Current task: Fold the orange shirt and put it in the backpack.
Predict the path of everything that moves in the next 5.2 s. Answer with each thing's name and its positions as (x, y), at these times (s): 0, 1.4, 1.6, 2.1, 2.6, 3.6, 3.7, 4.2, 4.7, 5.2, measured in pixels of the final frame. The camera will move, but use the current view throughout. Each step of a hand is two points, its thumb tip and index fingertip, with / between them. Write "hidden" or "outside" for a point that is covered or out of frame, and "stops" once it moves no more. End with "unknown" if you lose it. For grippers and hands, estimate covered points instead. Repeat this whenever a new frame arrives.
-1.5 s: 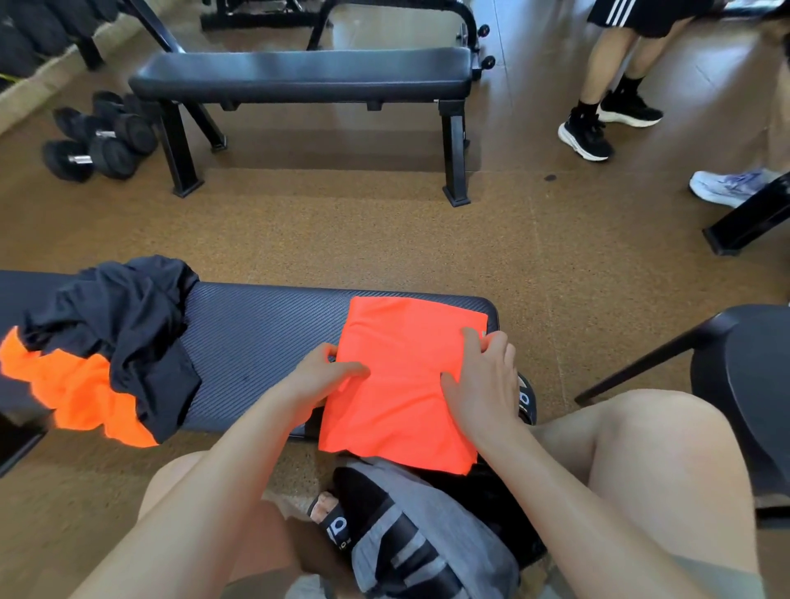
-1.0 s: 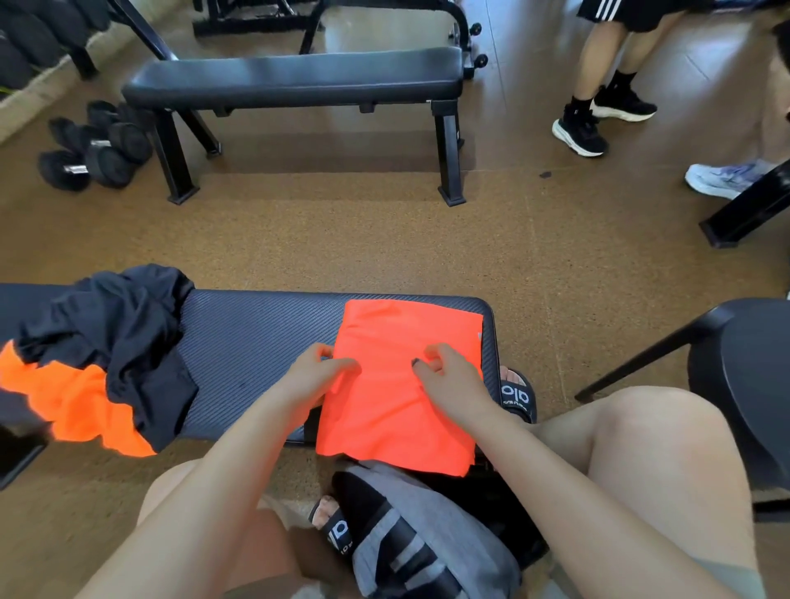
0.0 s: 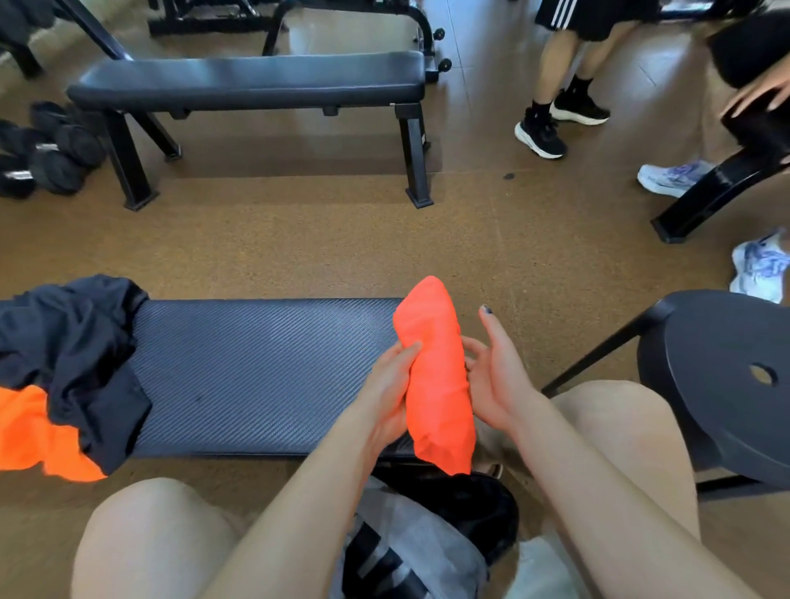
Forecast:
neon orange shirt: (436, 374) (364, 382) (409, 376) (403, 385) (405, 391) (406, 395) (405, 396) (406, 398) stops
left hand: (425, 348)/(439, 345) (334, 352)/(312, 339) (427, 374)/(411, 344) (396, 383)/(357, 354) (401, 385)/(365, 371) (384, 396)/(363, 382) (381, 410)/(361, 400) (390, 435)/(361, 428) (374, 396)/(350, 429) (395, 394)/(378, 404)
right hand: (474, 310)/(438, 336) (381, 332)/(382, 336) (441, 311)/(401, 326) (399, 359)/(422, 332) (421, 364)/(452, 343) (435, 396)/(451, 359) (427, 389)/(448, 354) (418, 438)/(443, 407) (423, 493)/(428, 463) (438, 482)/(442, 478)

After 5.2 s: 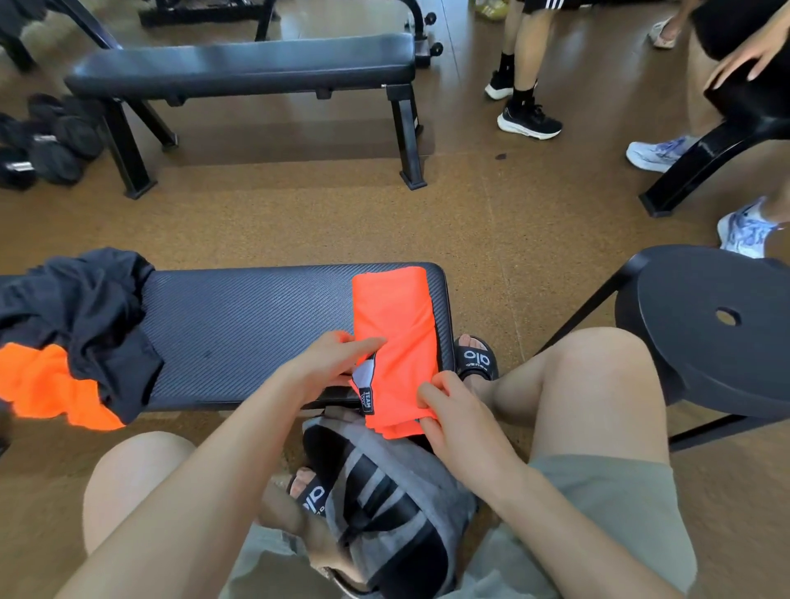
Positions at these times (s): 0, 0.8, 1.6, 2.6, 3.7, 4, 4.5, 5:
neon orange shirt: (397, 350) (393, 340) (394, 344) (385, 330) (391, 334) stops
left hand: (388, 341)/(374, 354) (378, 335)/(377, 345) (382, 358)/(368, 336) (373, 335)/(356, 330) (380, 336)/(359, 327) (376, 337)/(359, 329) (378, 327)/(363, 330) (389, 341)/(359, 328)
right hand: (428, 414)/(431, 410) (391, 434)/(374, 427) (384, 433)/(370, 423) (406, 408)/(409, 397) (427, 344)/(434, 361) (438, 368)/(442, 382) (421, 394)/(436, 404) (437, 412)/(442, 392)

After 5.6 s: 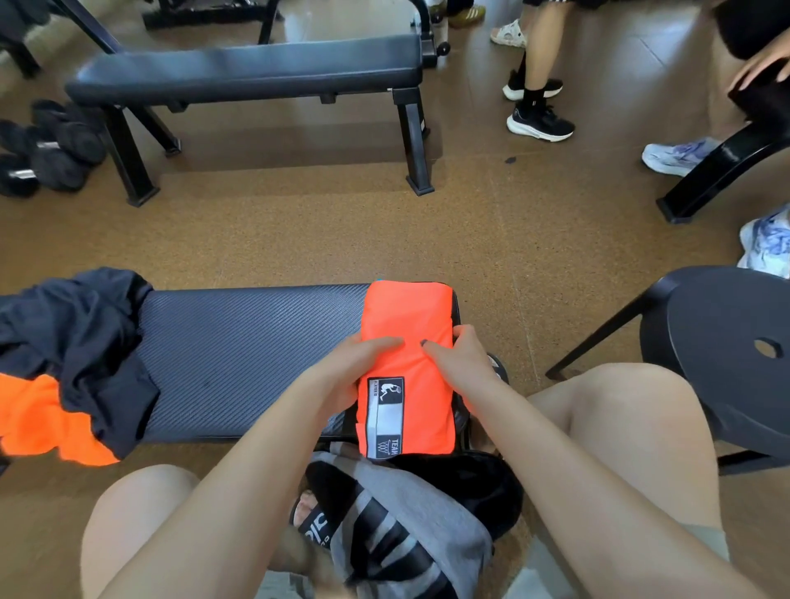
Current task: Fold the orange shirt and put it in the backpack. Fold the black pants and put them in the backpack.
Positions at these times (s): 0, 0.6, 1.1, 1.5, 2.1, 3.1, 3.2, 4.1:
neon orange shirt: (407, 367) (401, 382) (413, 400) (416, 409) (426, 404) (434, 502) (413, 512) hidden
gray and black backpack: (410, 525) (410, 525) (410, 525) (410, 525) (410, 525) (388, 589) outside (410, 529)
left hand: (406, 344)/(405, 342) (407, 346)/(405, 333) (411, 401)/(382, 310) (406, 439)/(382, 400) (408, 405)/(395, 358) (363, 556)/(331, 562) (365, 571)/(328, 576) (238, 410)/(238, 410)
right hand: (421, 341)/(447, 333) (410, 424)/(426, 296) (422, 425)/(448, 386) (429, 423)/(446, 385) (441, 402)/(455, 349) (441, 529)/(460, 457) (422, 537)/(441, 469) (384, 431)/(391, 437)

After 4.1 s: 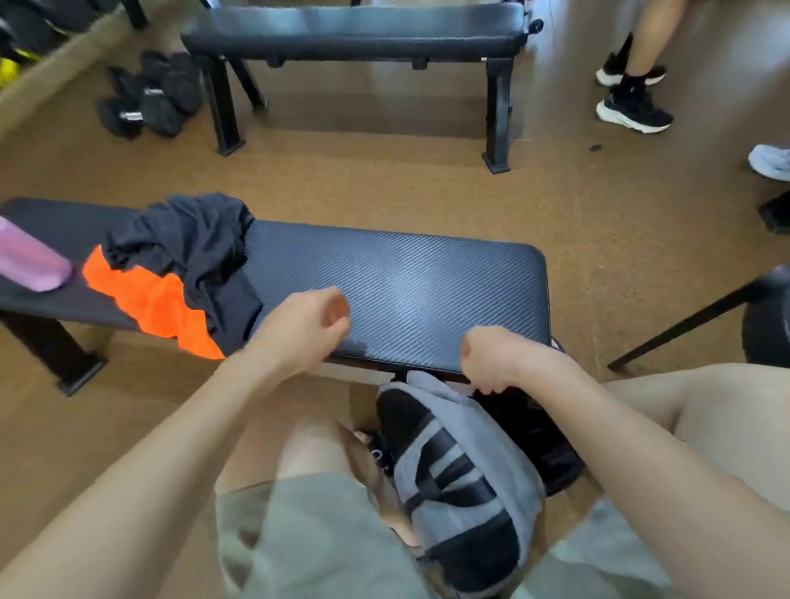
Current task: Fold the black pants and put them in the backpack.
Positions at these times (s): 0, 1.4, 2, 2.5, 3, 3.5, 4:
black garment with orange panels: (183, 272) (356, 279) (396, 286) (413, 303) (413, 295) (400, 280) (384, 288)
left hand: (344, 321)/(345, 321) (349, 295)/(342, 254) (388, 291)/(359, 299) (404, 338)/(384, 271) (314, 238)/(315, 262) (297, 257)/(275, 225) (259, 227)/(242, 239)
right hand: (471, 364)/(475, 373) (532, 283)/(527, 283) (407, 316)/(408, 254) (458, 251)/(448, 257) (476, 211)/(479, 225) (462, 163)/(474, 182) (433, 176)/(440, 190)

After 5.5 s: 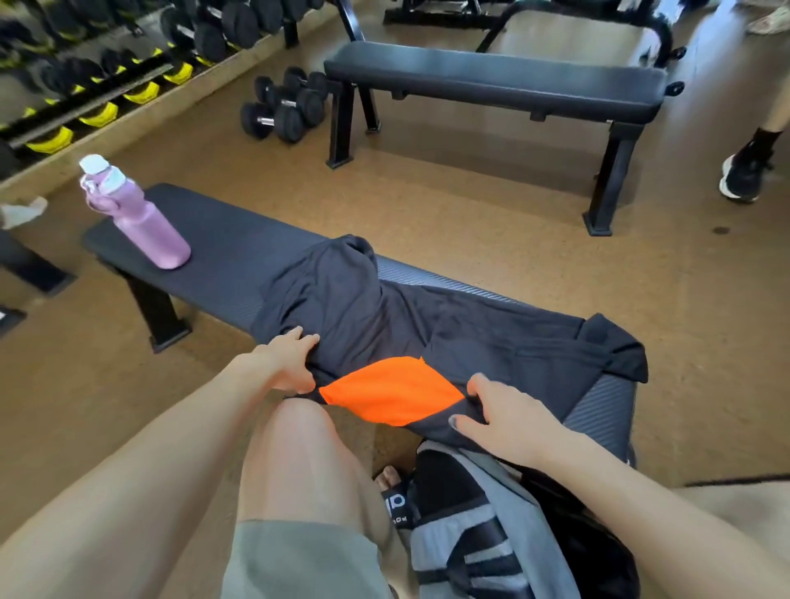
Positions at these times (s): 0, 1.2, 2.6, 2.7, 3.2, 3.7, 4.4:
black garment with orange panels: (426, 346) (423, 363) (394, 325) (396, 325) (419, 337) (419, 339) (411, 330)
left hand: (302, 387)/(314, 335) (313, 311)/(300, 307) (266, 249)/(262, 247) (260, 252)/(258, 249) (302, 280)/(270, 251) (328, 308)/(312, 277) (344, 292)/(324, 257)
right hand: (452, 418)/(470, 398) (369, 287)/(390, 266) (340, 269)/(334, 283) (348, 269)/(345, 278) (351, 221)/(345, 206) (402, 259)/(399, 256) (385, 238)/(397, 231)

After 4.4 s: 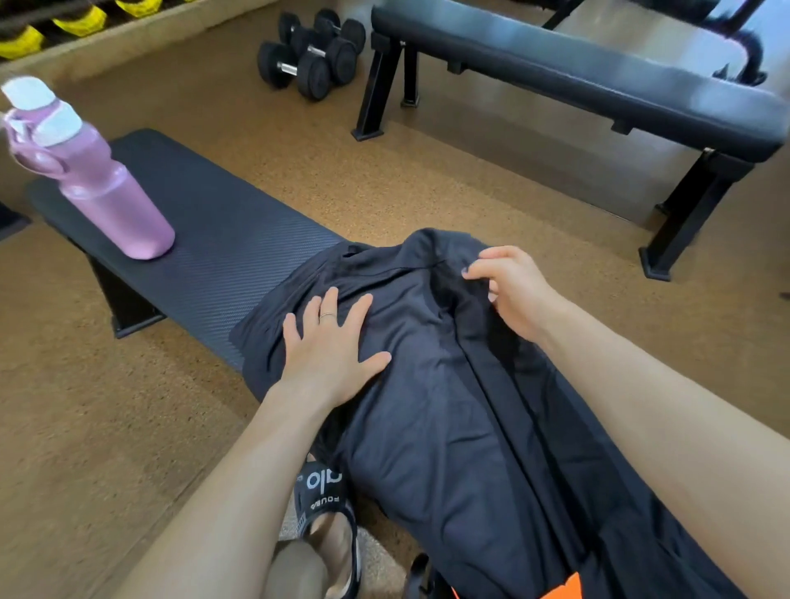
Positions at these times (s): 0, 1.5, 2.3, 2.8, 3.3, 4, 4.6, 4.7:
black garment with orange panels: (481, 426) (502, 434) (492, 406) (483, 404) (491, 422) (508, 439) stops
left hand: (389, 348)/(365, 289) (383, 317)/(391, 280) (340, 257)/(342, 253) (324, 240)/(316, 246) (334, 299)/(356, 269) (454, 362)/(446, 336) (444, 359)/(439, 315) (445, 354)/(437, 311)
right hand: (461, 281)/(476, 273) (508, 270)/(513, 244) (519, 190)/(501, 181) (523, 223)/(509, 212) (484, 411)/(482, 396) (503, 330)/(521, 314) (587, 331)/(572, 333) (589, 343)/(566, 337)

